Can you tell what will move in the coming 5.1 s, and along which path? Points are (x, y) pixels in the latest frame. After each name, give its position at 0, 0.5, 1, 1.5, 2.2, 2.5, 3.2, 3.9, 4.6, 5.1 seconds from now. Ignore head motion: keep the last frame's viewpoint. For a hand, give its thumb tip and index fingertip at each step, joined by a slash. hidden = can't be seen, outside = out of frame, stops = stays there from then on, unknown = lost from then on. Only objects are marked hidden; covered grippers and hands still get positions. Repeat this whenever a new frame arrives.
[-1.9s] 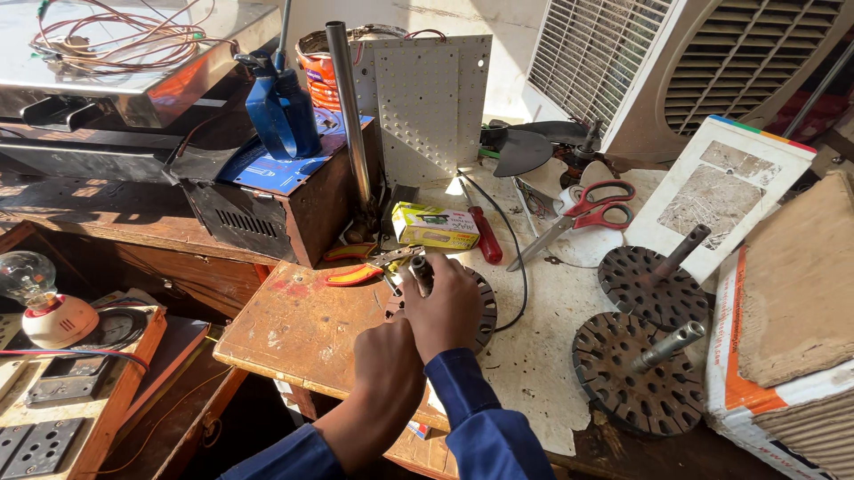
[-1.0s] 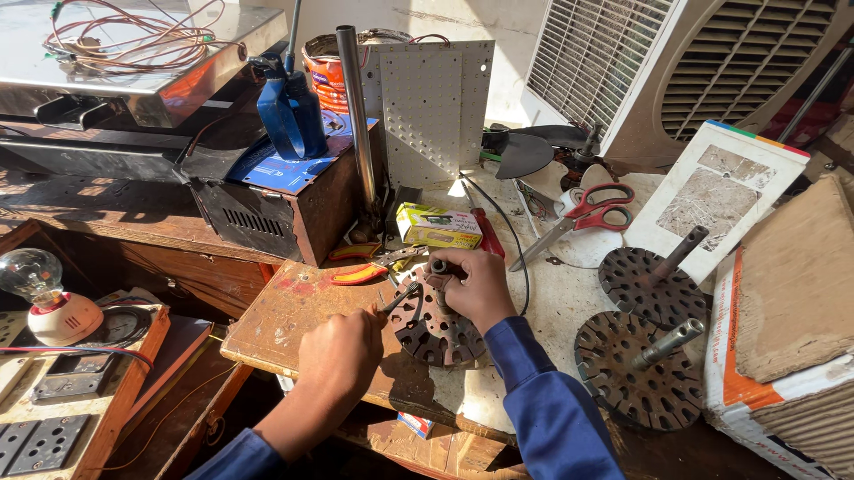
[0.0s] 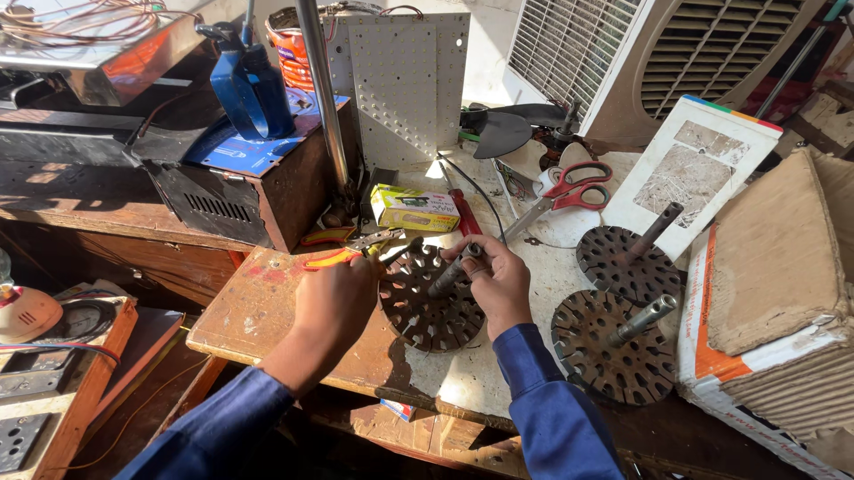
dirty toothbrush: (394, 255) (395, 255) (388, 265) (366, 289) (394, 303) (407, 303) (405, 280) (416, 295) (393, 274) (416, 297)
left hand: (379, 278)/(369, 291) (382, 273)/(369, 284) (365, 287)/(361, 285) (347, 295)/(324, 298) (371, 329)/(342, 318) (385, 326)/(358, 317) (388, 302)/(359, 292) (402, 320)/(389, 308) (380, 310)/(360, 307) (391, 332)/(375, 334)

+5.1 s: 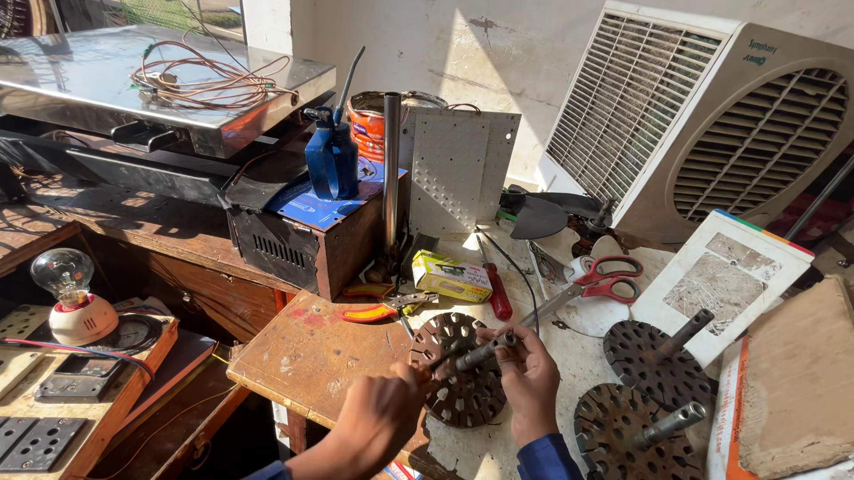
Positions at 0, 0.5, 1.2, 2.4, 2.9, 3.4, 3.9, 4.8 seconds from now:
dirty toothbrush: (436, 364) (445, 366) (445, 344) hidden (446, 352) (442, 326) (440, 316) (434, 377)
left hand: (408, 397)/(390, 396) (417, 395)/(430, 363) (432, 371)/(448, 343) (416, 371)/(429, 346) (423, 370)/(436, 348) (421, 347)/(427, 330) (425, 333)/(427, 330) (416, 384)/(418, 378)
right hand: (500, 350)/(497, 327) (498, 354)/(497, 333) (500, 354)/(505, 336) (442, 349)/(447, 349) (489, 348)/(490, 338) (487, 347)/(486, 337) (492, 352)/(485, 337) (482, 317)/(485, 314)

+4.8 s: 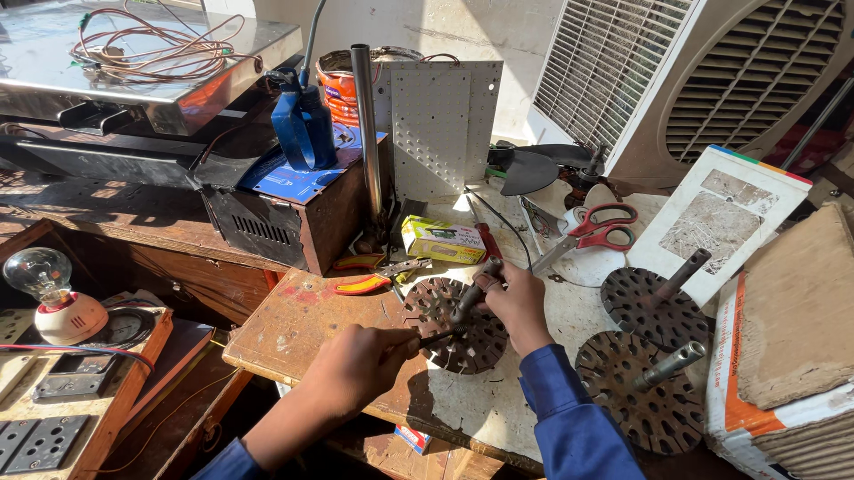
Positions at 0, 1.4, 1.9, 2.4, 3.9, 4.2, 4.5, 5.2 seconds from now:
dirty toothbrush: (431, 340) (448, 334) (407, 326) (433, 334) (433, 335) (431, 325) (433, 318) (437, 327)
left hand: (413, 349)/(416, 342) (419, 349)/(435, 332) (362, 346)/(381, 329) (426, 362)/(424, 349) (422, 420)/(432, 358) (418, 384)/(425, 349) (415, 385)/(422, 335) (426, 400)/(430, 345)
right hand: (475, 277)/(478, 274) (482, 288)/(469, 286) (481, 288)/(468, 292) (482, 284)/(470, 290) (465, 276)/(453, 283) (466, 272)/(458, 278) (468, 274)/(460, 276) (461, 284)/(451, 296)

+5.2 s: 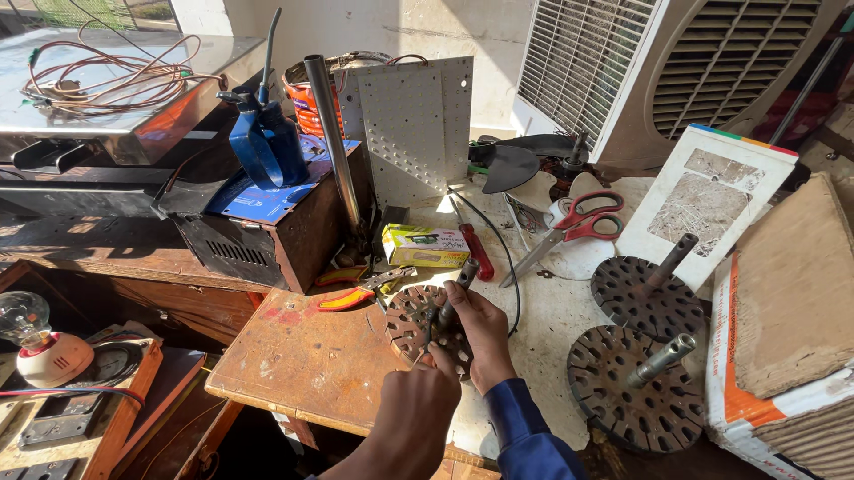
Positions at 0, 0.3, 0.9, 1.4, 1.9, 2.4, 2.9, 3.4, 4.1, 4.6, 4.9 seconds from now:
dirty toothbrush: (430, 332) (418, 332) (428, 339) (440, 359) (427, 341) (408, 311) (424, 337) (449, 371) (404, 327) (418, 352) (416, 349)
left hand: (425, 407)/(425, 351) (417, 407)/(416, 349) (426, 416)/(424, 361) (419, 399)/(427, 368) (378, 373)/(391, 334) (361, 373)/(385, 312) (406, 386)/(410, 339) (454, 414)/(433, 391) (340, 417)/(382, 334) (346, 396)/(413, 344) (342, 377)/(399, 341)
right hand: (451, 286)/(443, 299) (446, 283)/(437, 302) (450, 290)/(455, 306) (434, 284)/(447, 307) (442, 281)/(457, 310) (447, 279)/(460, 305) (451, 282)/(465, 307) stops

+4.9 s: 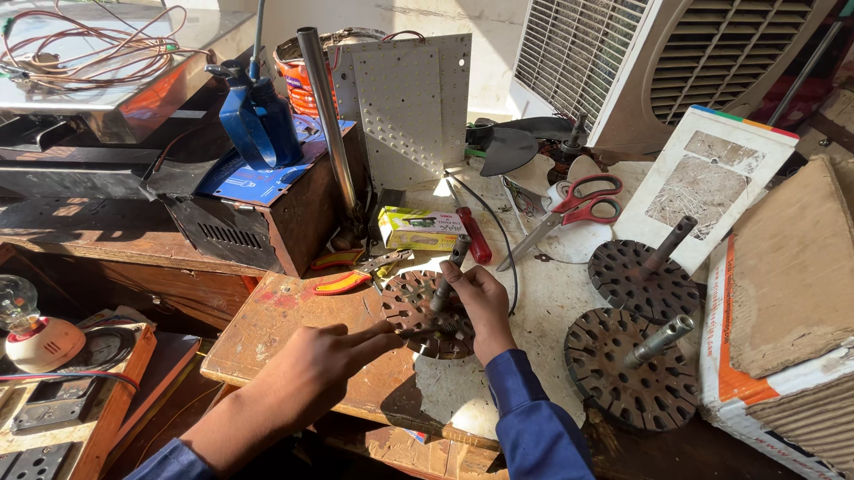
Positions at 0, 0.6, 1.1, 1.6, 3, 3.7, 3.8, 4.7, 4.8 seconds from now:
dirty toothbrush: (411, 332) (414, 335) (403, 339) (403, 354) (423, 397) (402, 322) (413, 334) (391, 316) (410, 333)
left hand: (337, 360)/(394, 325) (336, 369)/(392, 339) (328, 372)/(382, 338) (334, 386)/(379, 356) (369, 430)/(390, 404) (344, 370)/(389, 335) (344, 366)/(392, 340) (343, 368)/(378, 332) (359, 373)/(396, 347)
right hand: (445, 266)/(461, 291) (452, 268)/(460, 285) (452, 271)/(454, 281) (444, 272)/(448, 283) (433, 274)/(456, 286) (454, 289)/(456, 299) (454, 285)/(453, 294) (436, 284)/(453, 296) (434, 281)/(451, 296)

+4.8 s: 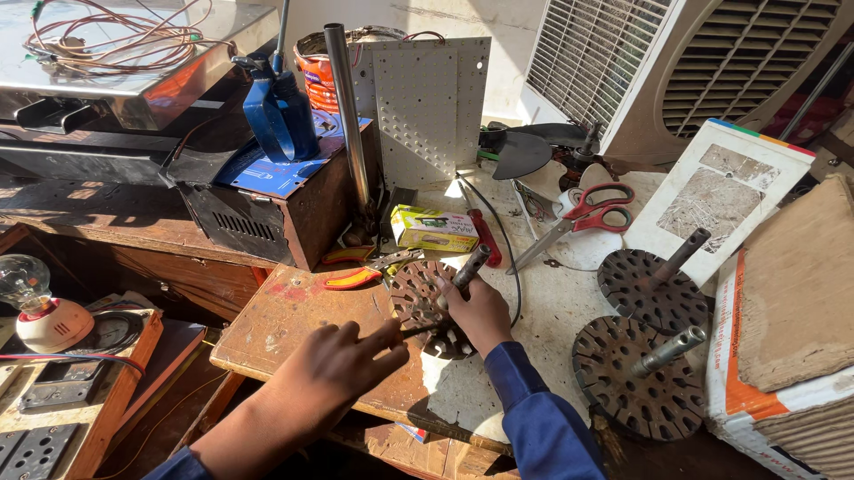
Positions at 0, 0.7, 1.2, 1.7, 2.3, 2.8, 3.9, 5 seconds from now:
dirty toothbrush: (415, 332) (415, 319) (403, 314) (401, 315) (390, 311) (408, 335) (397, 328) (408, 342)
left hand: (363, 369)/(401, 345) (364, 363)/(395, 336) (359, 351)/(393, 321) (355, 359)/(390, 326) (340, 366)/(380, 325) (347, 381)/(387, 351) (344, 371)/(377, 341) (353, 387)/(390, 359)
right hand: (440, 281)/(456, 297) (436, 287)/(456, 294) (434, 291)/(457, 304) (445, 300)/(457, 295) (444, 302)/(454, 296) (433, 305)/(452, 304) (428, 300)/(456, 326) (430, 293)/(449, 317)

